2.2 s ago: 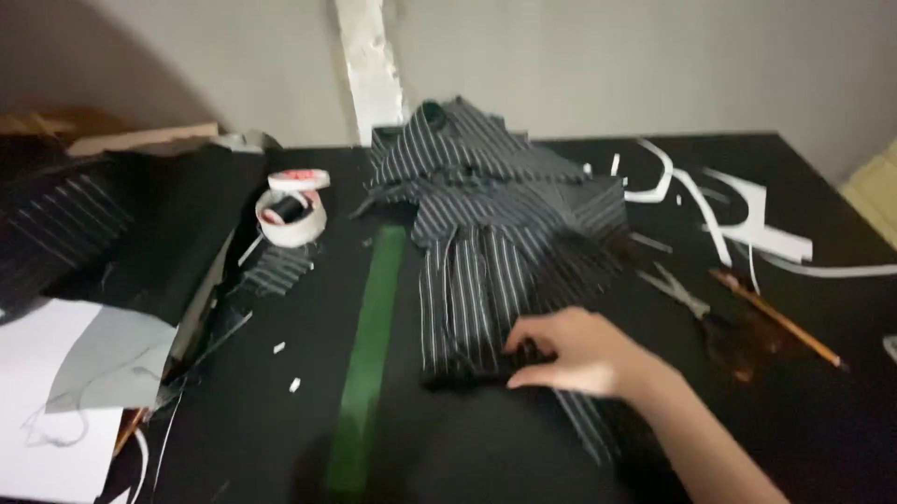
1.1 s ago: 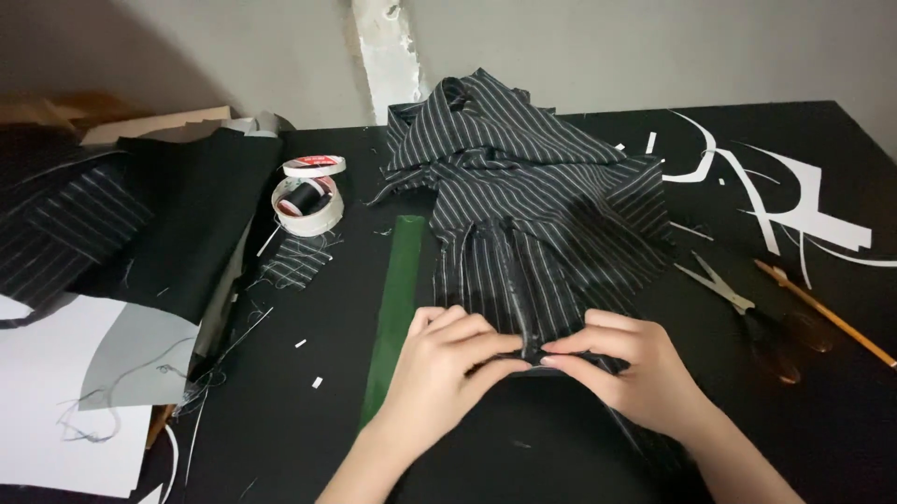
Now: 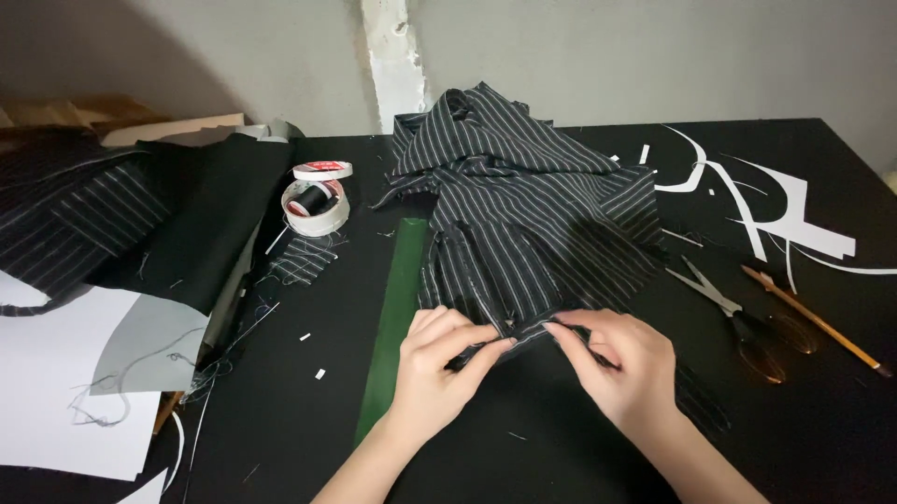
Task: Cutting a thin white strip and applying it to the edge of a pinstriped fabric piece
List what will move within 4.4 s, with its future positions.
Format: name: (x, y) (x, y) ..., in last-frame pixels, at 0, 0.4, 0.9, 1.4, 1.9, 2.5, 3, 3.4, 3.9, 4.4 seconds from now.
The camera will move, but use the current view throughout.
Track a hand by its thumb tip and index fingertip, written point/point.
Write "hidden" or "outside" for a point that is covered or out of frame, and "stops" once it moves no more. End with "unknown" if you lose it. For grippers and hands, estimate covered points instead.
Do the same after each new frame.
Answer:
left hand: (509, 343)/(500, 340) (507, 338)/(496, 333) (503, 338)/(503, 322) (509, 344)/(510, 317) (515, 349)/(515, 326) (536, 396)/(562, 372) (589, 324)/(588, 330) (560, 295)/(522, 319) (521, 329)/(525, 346) (514, 327)/(510, 349)
right hand: (554, 329)/(562, 319) (551, 355)/(557, 367) (542, 370)/(553, 382) (549, 374)/(563, 385) (559, 382)/(569, 388) (573, 357)/(591, 380) (625, 325)/(636, 352) (581, 341)/(617, 363) (571, 342)/(557, 345) (533, 353)/(525, 330)

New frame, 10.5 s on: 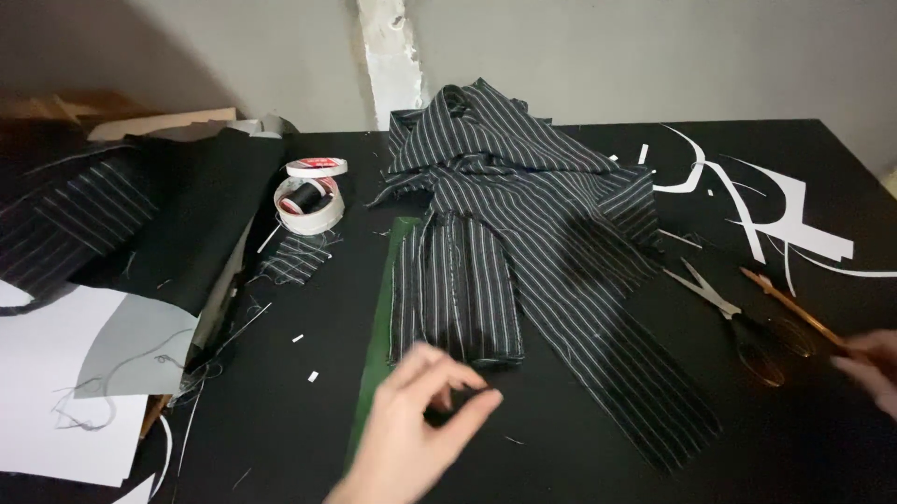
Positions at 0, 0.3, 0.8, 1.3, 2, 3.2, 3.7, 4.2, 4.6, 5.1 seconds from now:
scissors with amber handles: (734, 314) (734, 314) (715, 326) (584, 370) (575, 365) (710, 278) stops
left hand: (496, 401)/(486, 381) (525, 405)/(521, 380) (498, 369)/(497, 364) (500, 378)/(522, 384) (506, 380)/(526, 389) (644, 406)/(665, 437) (705, 381)/(712, 401) (707, 372)/(717, 386) (718, 407)/(727, 404) (721, 352)/(721, 366)

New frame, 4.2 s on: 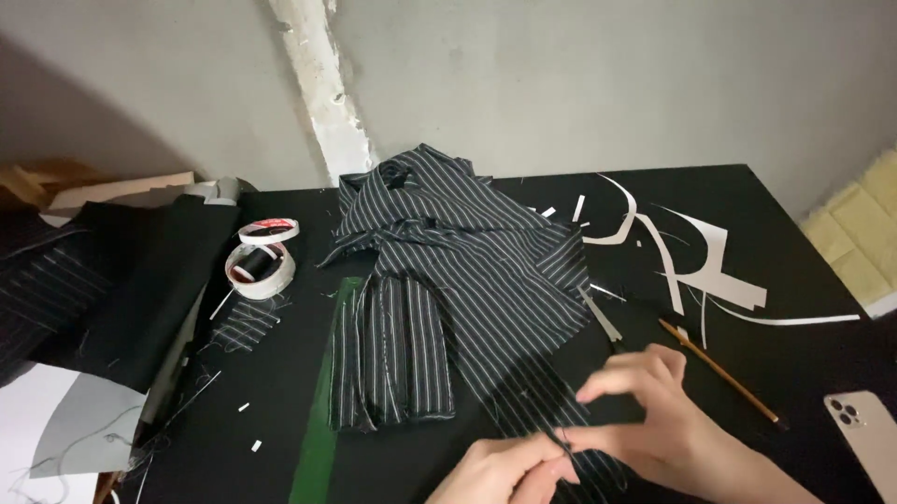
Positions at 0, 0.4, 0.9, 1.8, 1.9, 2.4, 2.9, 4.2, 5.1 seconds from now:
left hand: (565, 461)/(575, 472) (587, 483)/(595, 481) (573, 445)/(573, 458) (555, 432)/(553, 448) (552, 430)/(551, 444) (539, 429)/(538, 442) (542, 437)/(539, 457) (539, 443)/(545, 444) (519, 431)/(526, 439)
right hand: (585, 444)/(561, 439) (591, 443)/(578, 445) (580, 429)/(624, 440) (565, 444)/(601, 445) (562, 448)/(588, 449) (552, 459)/(575, 455) (547, 469)/(570, 462) (552, 449)/(585, 449) (568, 424)/(588, 421)

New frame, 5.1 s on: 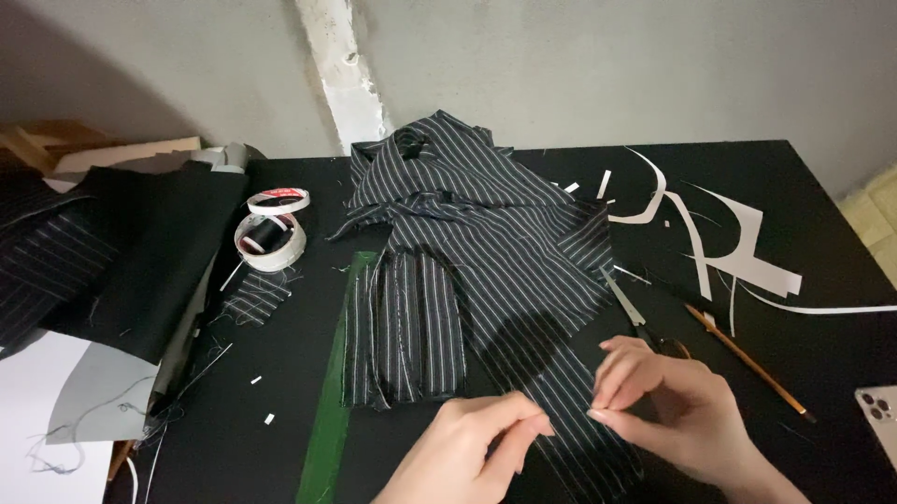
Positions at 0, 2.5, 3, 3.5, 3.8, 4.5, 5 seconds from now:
scissors with amber handles: (641, 326) (641, 326) (641, 326) (641, 326) (641, 326) (641, 326) (658, 339)
long curved white strip: (673, 197) (673, 197) (673, 197) (712, 113) (669, 126) (577, 187) (569, 185)
right hand: (594, 417)/(618, 416) (731, 238)/(768, 227) (688, 228)/(705, 226) (734, 142)/(744, 153) (684, 147)/(699, 152) (645, 329)/(647, 327) (667, 372)/(690, 376)

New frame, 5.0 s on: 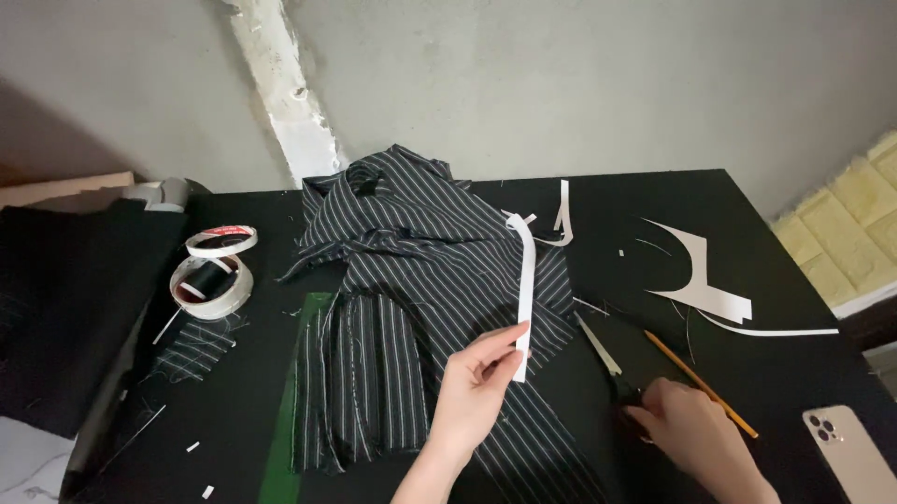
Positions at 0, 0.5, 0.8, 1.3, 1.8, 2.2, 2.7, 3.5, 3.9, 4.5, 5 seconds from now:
scissors with amber handles: (618, 377) (564, 438) (560, 432) (561, 429) (562, 429) (566, 432) (568, 433) stops
long curved white strip: (523, 231) (478, 251) (475, 251) (477, 249) (480, 249) stops
left hand: (523, 357)/(532, 327) (526, 349)/(518, 310) (525, 351)/(516, 312) (525, 352)/(519, 312) (526, 357)/(524, 317) (530, 361)/(524, 314) (532, 362)/(526, 314) (534, 362)/(528, 317) (539, 366)/(532, 318) stops
right hand: (628, 414)/(650, 415) (577, 471)/(586, 479) (558, 471)/(567, 472) (566, 464)/(572, 458) (567, 468)/(575, 475) (564, 469)/(573, 476) (565, 471)/(571, 478) (563, 472)/(575, 472) (574, 464)/(578, 474) (568, 471)/(576, 466) (568, 469)/(578, 477)

